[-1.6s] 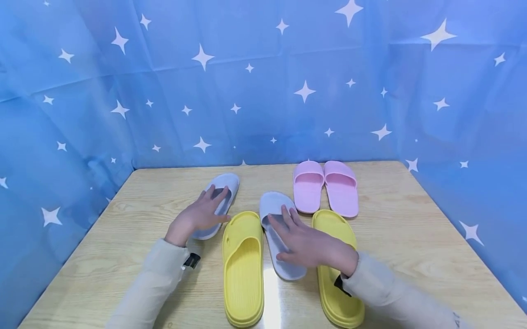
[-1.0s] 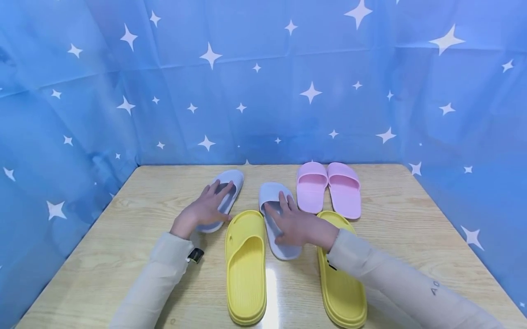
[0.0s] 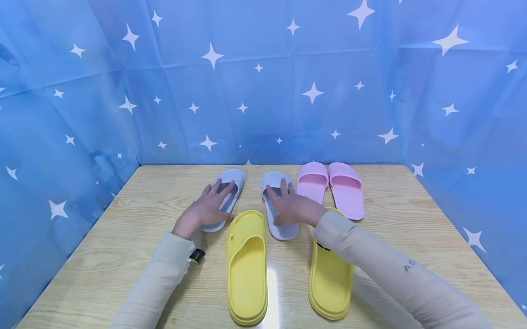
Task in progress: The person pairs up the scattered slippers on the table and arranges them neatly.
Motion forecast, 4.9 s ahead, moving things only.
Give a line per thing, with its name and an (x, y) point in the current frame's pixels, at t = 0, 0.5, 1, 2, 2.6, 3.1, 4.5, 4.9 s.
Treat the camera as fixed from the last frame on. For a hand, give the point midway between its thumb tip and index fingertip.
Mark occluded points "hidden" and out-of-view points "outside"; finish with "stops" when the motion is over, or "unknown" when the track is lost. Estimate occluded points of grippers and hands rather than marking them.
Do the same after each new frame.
light blue slipper: (222, 200) (222, 200) (222, 200) (223, 198) (235, 193) (244, 192) (251, 191) (251, 192)
light blue slipper: (280, 205) (281, 194) stops
yellow slipper: (247, 264) (247, 264) (247, 264) (246, 267) (245, 278) stops
right hand: (276, 204) (278, 192) (280, 198) (259, 252) (272, 246) (297, 229) (334, 229) (336, 232)

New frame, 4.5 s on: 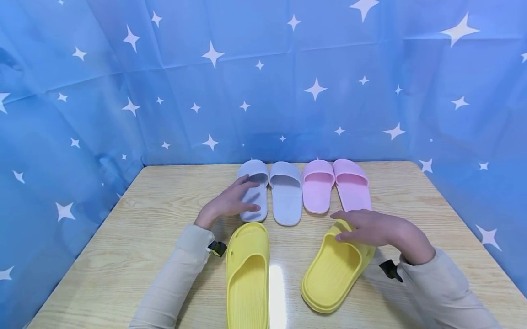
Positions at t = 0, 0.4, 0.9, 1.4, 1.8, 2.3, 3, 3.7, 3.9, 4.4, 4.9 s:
yellow slipper: (248, 278) (248, 278) (248, 278) (248, 278) (248, 278) (249, 278) (246, 282) (237, 284) (225, 281) (204, 261) (197, 245)
yellow slipper: (340, 263) (340, 263) (341, 266) (345, 268) (342, 274) (333, 277) (313, 283) (310, 286) (311, 286) (312, 284) (306, 285)
left hand: (266, 196) (265, 196) (259, 198) (268, 232) (270, 248) (278, 256) (276, 262) (266, 262) (257, 260) (230, 231) (221, 215)
right hand: (338, 228) (341, 232) (345, 235) (344, 236) (338, 241) (326, 248) (305, 255) (299, 257) (299, 257) (300, 256) (293, 257)

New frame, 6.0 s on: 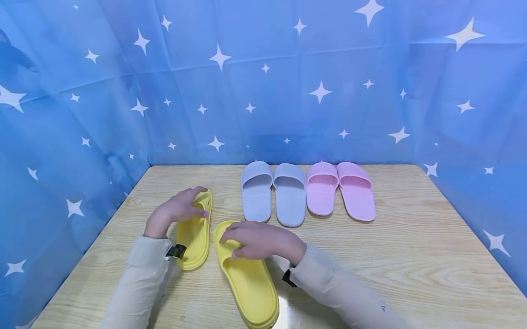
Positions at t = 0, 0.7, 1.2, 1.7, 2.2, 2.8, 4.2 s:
yellow slipper: (193, 228) (186, 223) (184, 223) (184, 222) (187, 212) (191, 205) (194, 189)
yellow slipper: (245, 271) (226, 237) (227, 237) (226, 230) (225, 205) (226, 201) (226, 191)
left hand: (213, 202) (206, 198) (202, 201) (200, 203) (204, 198) (200, 206) (206, 204)
right hand: (232, 251) (225, 214) (221, 243) (221, 240) (222, 214) (219, 231) (221, 228)

